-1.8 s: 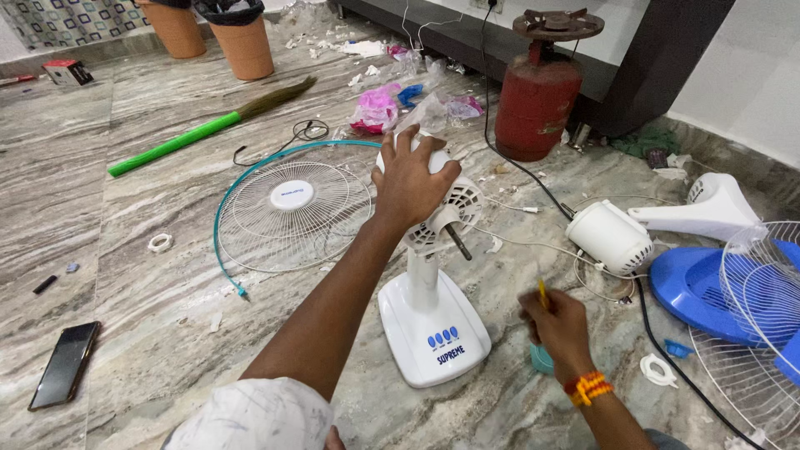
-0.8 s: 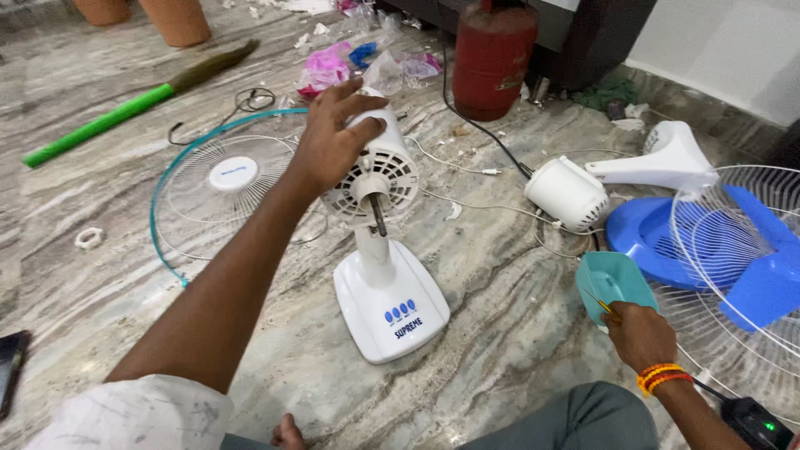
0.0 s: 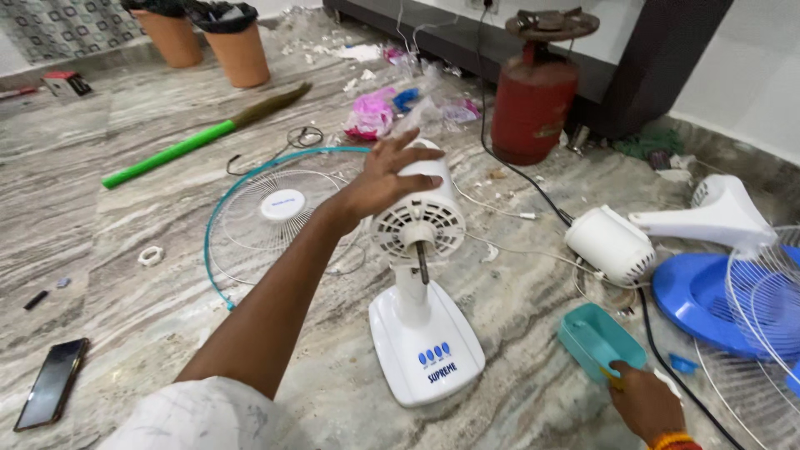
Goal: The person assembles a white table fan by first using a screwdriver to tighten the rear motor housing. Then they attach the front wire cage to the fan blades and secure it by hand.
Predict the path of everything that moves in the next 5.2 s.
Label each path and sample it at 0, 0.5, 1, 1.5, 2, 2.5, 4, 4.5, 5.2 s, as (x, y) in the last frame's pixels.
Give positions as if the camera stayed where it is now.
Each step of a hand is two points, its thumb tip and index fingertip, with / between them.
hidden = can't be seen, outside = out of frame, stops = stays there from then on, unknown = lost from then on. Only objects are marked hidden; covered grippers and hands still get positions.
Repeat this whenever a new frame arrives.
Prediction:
white table fan body: (410, 281) (402, 276) (408, 277) (391, 250) (381, 246) (416, 266) (430, 265) stops
yellow screwdriver: (609, 374) (566, 365) (505, 383) (473, 404) (459, 395) (526, 340) (538, 348) stops
blue fan blade: (792, 312) (792, 312) (792, 312) (792, 312) (792, 312) (792, 312) outside outside outside
left hand: (438, 186)/(440, 156) (423, 167)/(414, 149) (409, 296)/(379, 256) (411, 269)/(394, 260) (400, 264)/(383, 257) (432, 280)/(413, 265) (444, 283)/(420, 277) stops
right hand: (610, 386)/(614, 369) (561, 368)/(565, 367) (485, 380)/(485, 371) (451, 389)/(446, 386) (450, 405)/(447, 405) (520, 358)/(521, 325) outside outside (654, 376)/(657, 353)

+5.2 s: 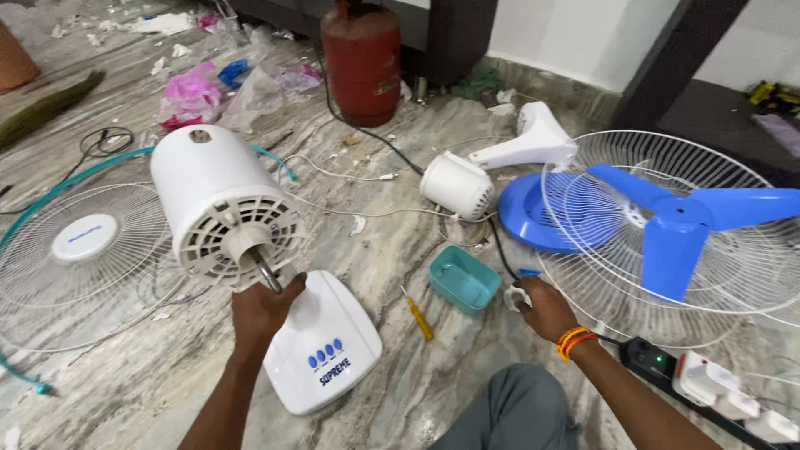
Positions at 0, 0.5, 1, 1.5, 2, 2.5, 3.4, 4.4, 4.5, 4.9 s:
white plastic locking nut: (516, 297) (525, 289) (527, 293) (438, 316) (415, 325) (409, 338) (433, 210) hidden hidden hidden
white wire fan cage: (650, 217) (650, 217) (650, 217) (650, 217) (648, 217) (724, 119) (482, 154) (445, 202) (420, 209) (325, 224)
left hand: (305, 279)/(278, 280) (307, 283)/(280, 282) (407, 301)/(403, 307) (426, 273)/(446, 291) (405, 284)/(423, 305) (400, 294)/(419, 319) (571, 223)/(473, 205) (189, 422)/(188, 375) (138, 446)/(153, 403) outside
right hand: (515, 303)/(515, 282) (518, 297)/(530, 279) (527, 308)/(531, 281) (489, 310)/(500, 279) (613, 272)/(613, 279) outside/(795, 173) (567, 269)/(552, 271) (525, 312)/(519, 294) (505, 324)/(501, 307) (424, 338)/(423, 337)

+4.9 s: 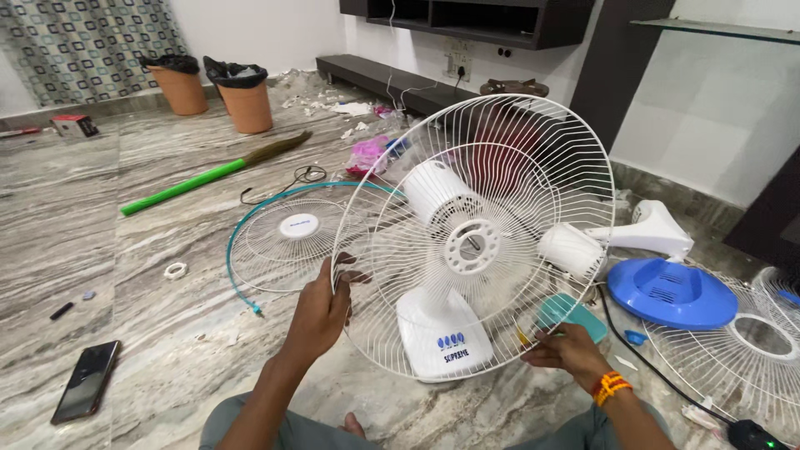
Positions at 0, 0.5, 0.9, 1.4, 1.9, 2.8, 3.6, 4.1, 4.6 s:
white table fan body: (438, 275) (438, 275) (438, 275) (438, 275) (438, 275) (438, 275) (431, 262) (418, 248) (426, 264)
white plastic locking nut: hidden hidden hidden hidden (390, 346) (494, 403) (477, 376) (478, 344) hidden
white wire fan cage: (471, 245) (466, 233) (465, 234) (459, 232) (465, 229) (465, 229) (445, 209) (408, 187) (371, 221)
left hand: (348, 278)/(350, 259) (344, 256)/(349, 242) (345, 252)/(344, 239) (356, 259)/(341, 254) (400, 334)/(385, 318) unknown
right hand: (539, 334)/(536, 337) (520, 309)/(517, 311) (510, 302)/(508, 303) (501, 301)/(502, 307) (468, 318)/(460, 333) (492, 370)/(485, 379) (468, 344)/(465, 350) (468, 308)/(469, 309) (502, 291)/(507, 292)

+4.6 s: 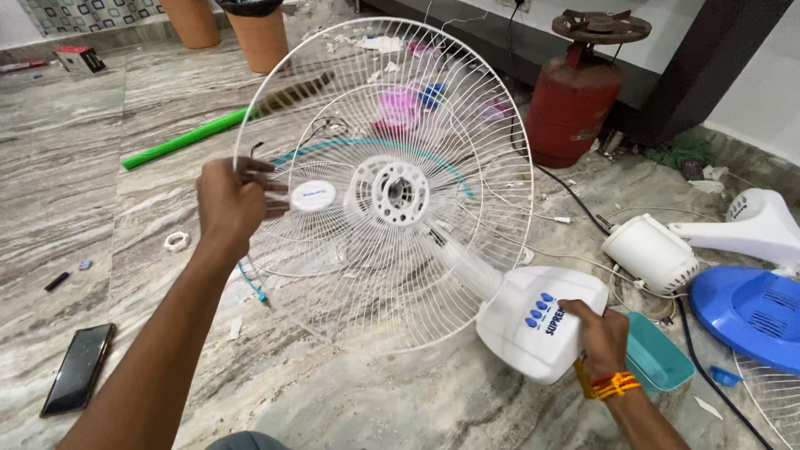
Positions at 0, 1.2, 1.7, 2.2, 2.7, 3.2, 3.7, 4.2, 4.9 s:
white table fan body: (465, 262) (504, 281) stops
white plastic locking nut: hidden (586, 259) (457, 239) (416, 228) (411, 248) stops
white wire fan cage: (398, 193) (411, 249) (413, 257) (431, 265) (437, 265) stops
left hand: (256, 189)/(275, 173) (305, 284)/(311, 278) (309, 269)/(285, 266) (415, 278)/(394, 240) (417, 285)/(400, 246) (418, 280)/(400, 256) (428, 269)/(404, 241) (415, 263)/(407, 245) (425, 270)/(403, 253)
right hand: (565, 305)/(569, 304) (582, 261)/(578, 249) (442, 257)/(438, 229) (410, 246)/(406, 216) (413, 267)/(400, 247) (414, 262)/(408, 249) (409, 249)/(416, 243) (408, 253)/(413, 245) (418, 258)/(422, 246)

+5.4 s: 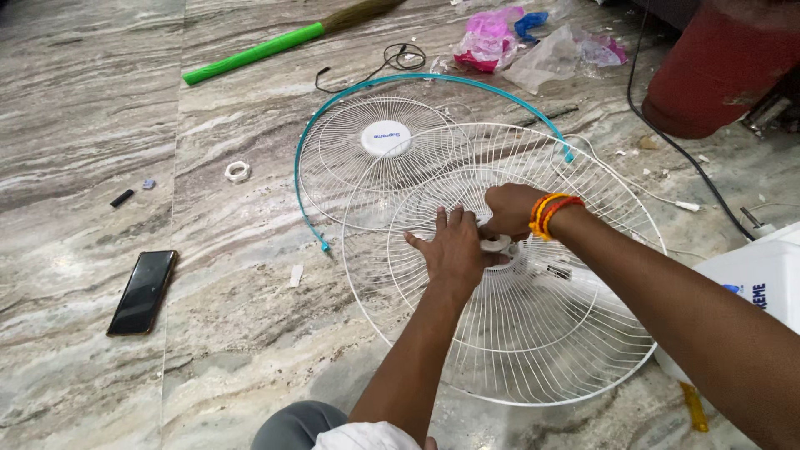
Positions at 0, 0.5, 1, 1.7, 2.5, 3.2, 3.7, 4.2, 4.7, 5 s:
right hand: (485, 235)/(507, 227) (500, 242)/(510, 221) (495, 249)/(495, 224) (501, 249)/(512, 224) (482, 232)/(501, 221) (502, 255)/(482, 222) (493, 248)/(488, 223) (479, 233)/(508, 220) (501, 252)/(485, 231) (487, 242)/(500, 228)

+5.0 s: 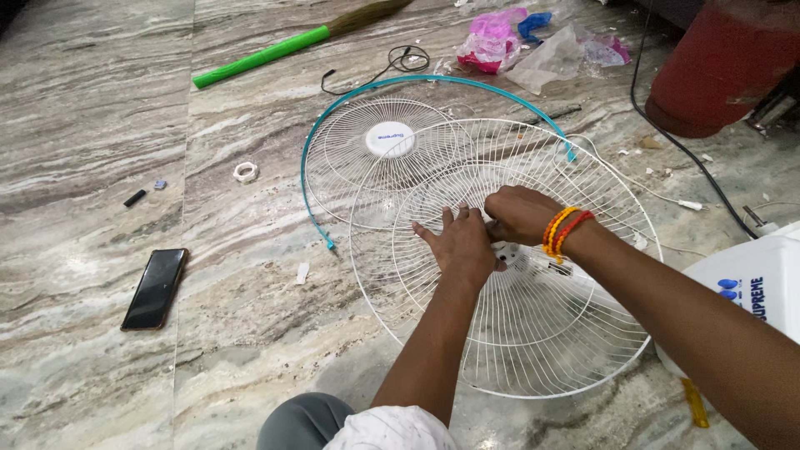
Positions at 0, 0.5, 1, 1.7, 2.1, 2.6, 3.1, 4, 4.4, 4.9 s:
right hand: (490, 239)/(504, 225) (491, 241)/(511, 222) (490, 244)/(489, 225) (494, 245)/(506, 224) (499, 245)/(493, 228) (484, 223)/(504, 216) (502, 249)/(495, 220) (485, 225)/(511, 225) (501, 246)/(499, 216) (486, 230)/(504, 218)

